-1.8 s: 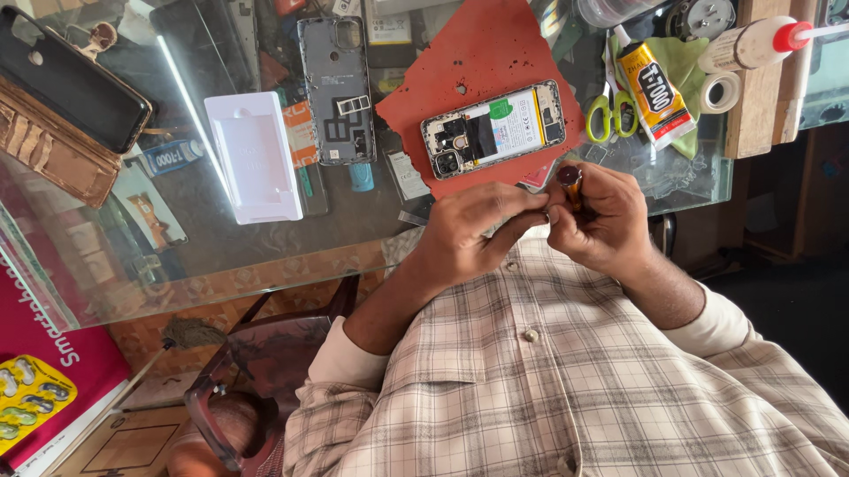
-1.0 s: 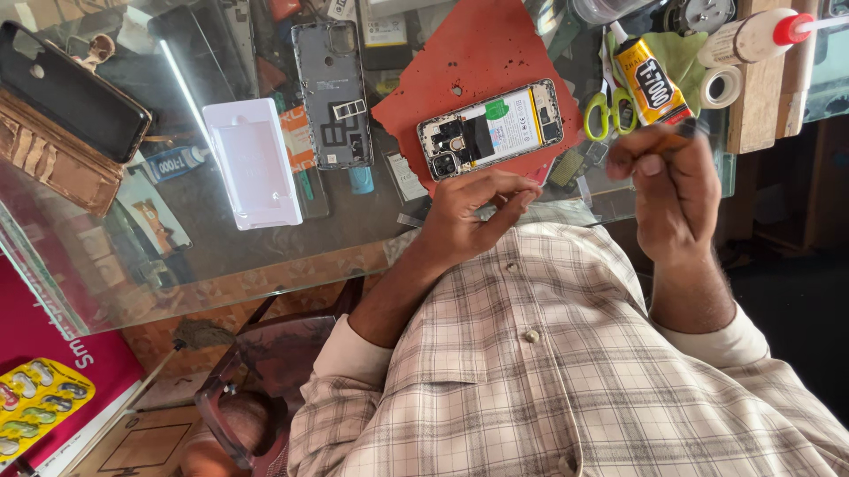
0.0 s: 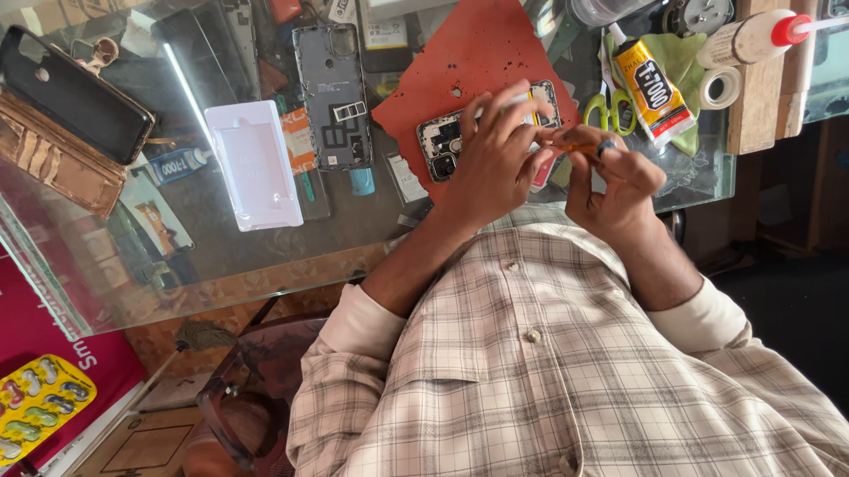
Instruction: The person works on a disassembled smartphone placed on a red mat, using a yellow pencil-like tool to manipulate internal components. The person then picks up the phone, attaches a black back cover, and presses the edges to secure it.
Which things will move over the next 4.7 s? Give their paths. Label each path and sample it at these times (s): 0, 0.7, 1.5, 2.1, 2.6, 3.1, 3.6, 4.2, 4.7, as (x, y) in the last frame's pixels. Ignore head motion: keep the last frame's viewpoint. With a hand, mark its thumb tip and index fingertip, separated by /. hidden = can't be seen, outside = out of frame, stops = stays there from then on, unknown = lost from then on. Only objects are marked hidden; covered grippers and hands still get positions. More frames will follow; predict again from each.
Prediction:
yellow precision screwdriver: (581, 148) (583, 141) (588, 126) (582, 138) (579, 139) (596, 140) (591, 174) (582, 127) (585, 79)
left hand: (545, 156)/(544, 145) (519, 161)/(539, 146) (328, 99)/(322, 96) (338, 95)/(327, 99) (478, 153)/(459, 136) (516, 168)/(486, 149) (528, 173)/(492, 156) (540, 124)/(512, 104) (542, 99)/(534, 72)
right hand: (578, 151)/(609, 157) (565, 142)/(610, 142) (573, 139)/(610, 117) (572, 139)/(608, 121) (564, 143)/(603, 132) (574, 145)/(633, 138) (557, 176)/(633, 178) (568, 128)/(608, 130) (575, 91)/(612, 75)

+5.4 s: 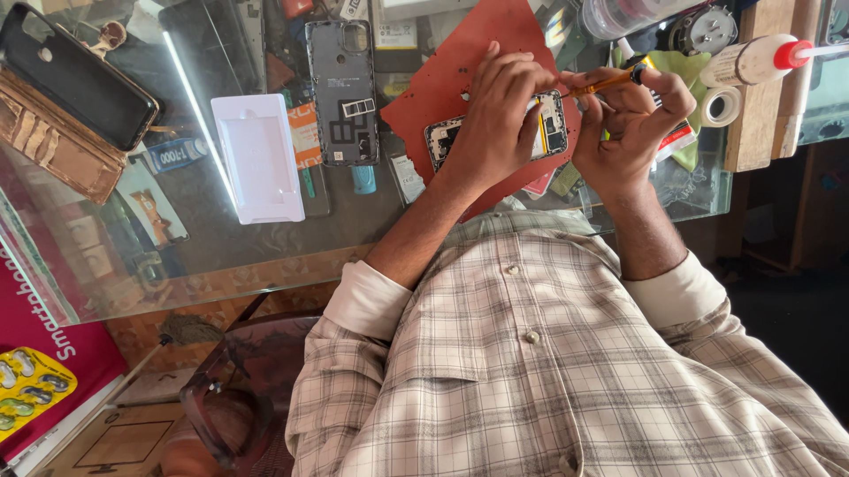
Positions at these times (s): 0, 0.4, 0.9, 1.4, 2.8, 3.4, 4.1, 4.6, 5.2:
yellow precision screwdriver: (605, 85) (611, 90) (598, 99) (588, 87) (590, 81) stops
left hand: (541, 105)/(548, 81) (553, 108)/(547, 104) (553, 108)/(545, 108) (536, 107)/(551, 97) (532, 107)/(548, 97) (532, 108)/(547, 96) (328, 89)/(324, 71) (322, 82)/(317, 80) (331, 91)/(321, 86)
right hand: (586, 94)/(637, 73) (587, 99)/(647, 84) (579, 109)/(631, 95) (574, 97)/(612, 82) (576, 95)/(618, 73) (574, 96)/(613, 75) (571, 82)/(626, 60) (572, 103)/(603, 75) (572, 101)/(610, 73)

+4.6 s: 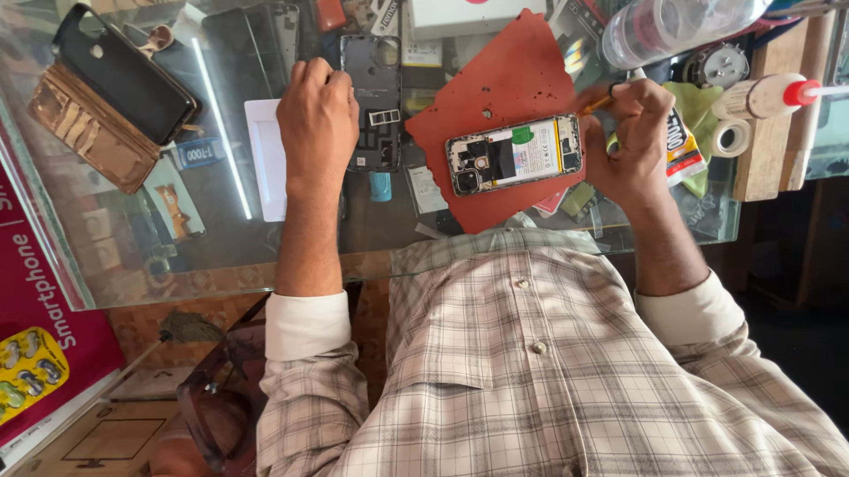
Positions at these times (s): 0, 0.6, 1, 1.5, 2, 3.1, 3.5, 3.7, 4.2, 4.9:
yellow precision screwdriver: (601, 102) (603, 102) (609, 103) (611, 107) (659, 127) (588, 200) (603, 136) (607, 134) (609, 131) (618, 128)
left hand: (346, 93)/(342, 91) (355, 101)/(346, 96) (349, 96)/(350, 82) (367, 80)/(361, 81) (439, 117)/(435, 110) (551, 174)/(531, 167) (555, 146)/(566, 128) (557, 147)/(565, 131) (554, 145)/(562, 136) (552, 140)/(559, 130)
right hand: (586, 127)/(618, 102) (586, 125)/(624, 101) (595, 113)/(639, 90) (585, 119)/(639, 98) (628, 130)/(707, 129) (566, 191)/(616, 211) (601, 142)/(633, 137) (596, 145)/(637, 130) (599, 143)/(637, 131) (597, 138)/(653, 125)

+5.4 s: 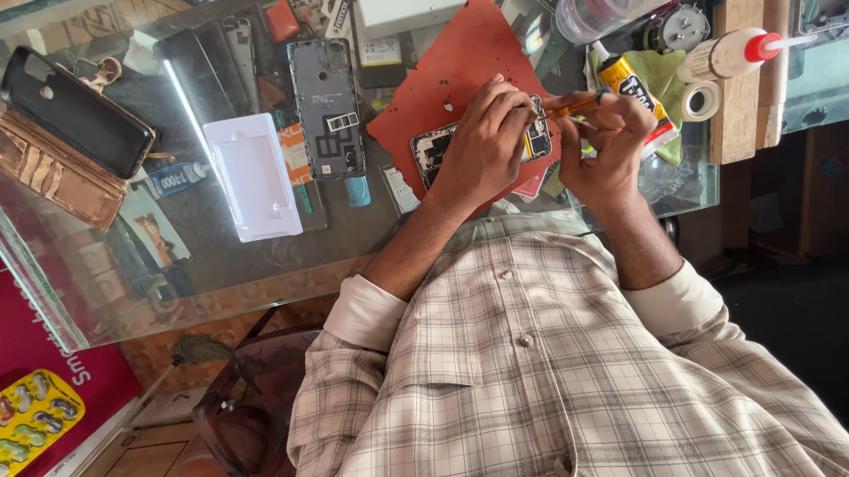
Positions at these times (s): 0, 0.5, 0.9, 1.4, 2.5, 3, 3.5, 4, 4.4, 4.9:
yellow precision screwdriver: (576, 109) (563, 118) (557, 108) (574, 93) (597, 101) (608, 100) (601, 116) (617, 115) (624, 127) (599, 220)
left hand: (525, 127)/(532, 110) (515, 128)/(515, 116) (503, 170)/(483, 134) (413, 131)/(404, 117) (338, 103)/(328, 96) (341, 120)/(326, 119) (346, 138)/(336, 123) (318, 94)/(313, 97) (333, 102)/(324, 100) (504, 199)/(473, 187)
right hand: (560, 123)/(601, 104) (541, 114)/(580, 110) (548, 120)/(576, 103) (559, 119)/(600, 98) (574, 101)/(626, 87) (586, 104)/(640, 90) (579, 122)/(637, 114) (597, 128)/(660, 115) (604, 136)/(665, 134) (571, 208)/(643, 227)

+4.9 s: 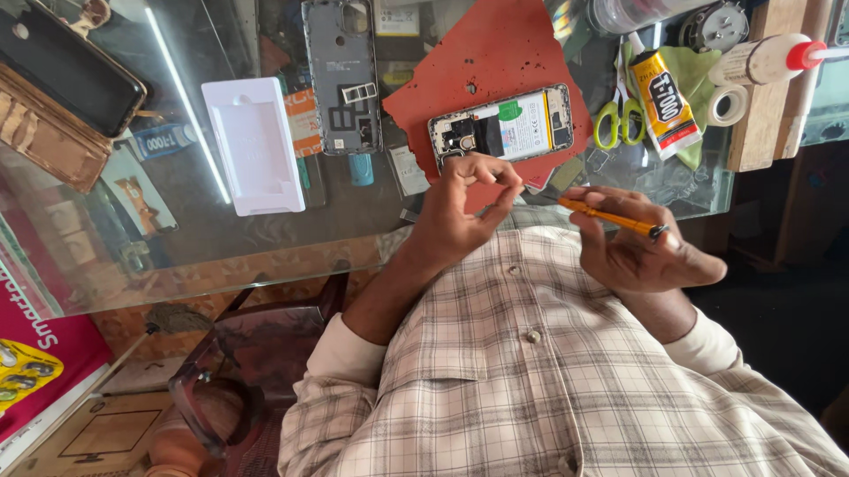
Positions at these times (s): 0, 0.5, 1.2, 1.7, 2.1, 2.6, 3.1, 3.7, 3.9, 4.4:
yellow precision screwdriver: (610, 219) (587, 221) (604, 139) (602, 141) (596, 143) (591, 139) (574, 143) (579, 138) (593, 137) (649, 126)
left hand: (513, 190)/(484, 175) (525, 201)/(497, 187) (541, 151)/(565, 124) (539, 150)/(556, 131) (549, 155)/(559, 134) (560, 155)/(551, 92) (533, 144)/(537, 101) (544, 140)/(547, 88) (518, 118)/(517, 83) (368, 109)/(363, 108)
right hand: (581, 204)/(656, 230) (560, 211)/(638, 235) (599, 149)/(643, 144) (594, 152)/(636, 143) (587, 148)/(626, 143) (559, 146)/(621, 139) (552, 149)/(577, 139) (561, 155)/(610, 142) (573, 137)/(618, 137) (613, 133)/(683, 134)

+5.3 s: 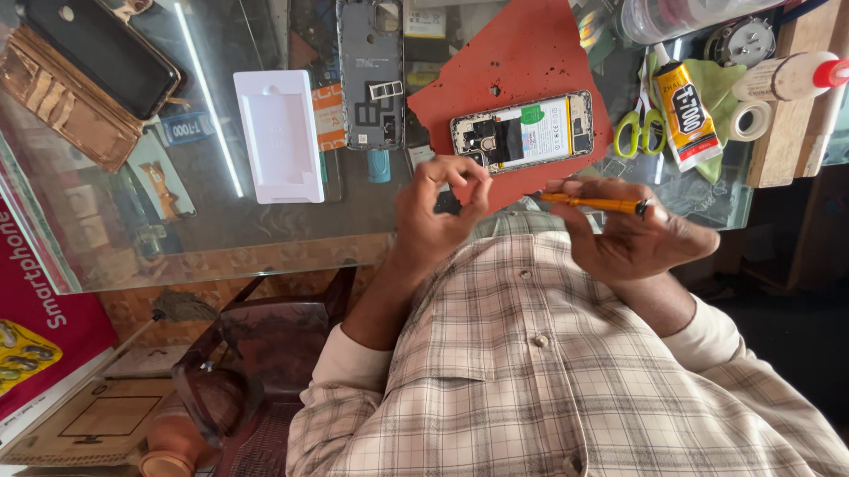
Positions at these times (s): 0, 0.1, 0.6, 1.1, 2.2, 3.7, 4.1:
yellow precision screwdriver: (596, 203) (585, 212) (586, 215) (567, 214) (514, 138) (700, 125) (698, 125)
left hand: (481, 180)/(455, 176) (497, 192)/(474, 191) (513, 199)/(493, 197) (512, 196)/(490, 193) (492, 159)/(477, 128) (332, 88)/(328, 81) (351, 50)/(349, 43)
right hand: (561, 203)/(638, 214) (553, 209)/(624, 214) (552, 211)/(638, 226) (538, 213)/(616, 222) (502, 150)/(540, 125) (664, 123)/(755, 128) (660, 123)/(746, 126)

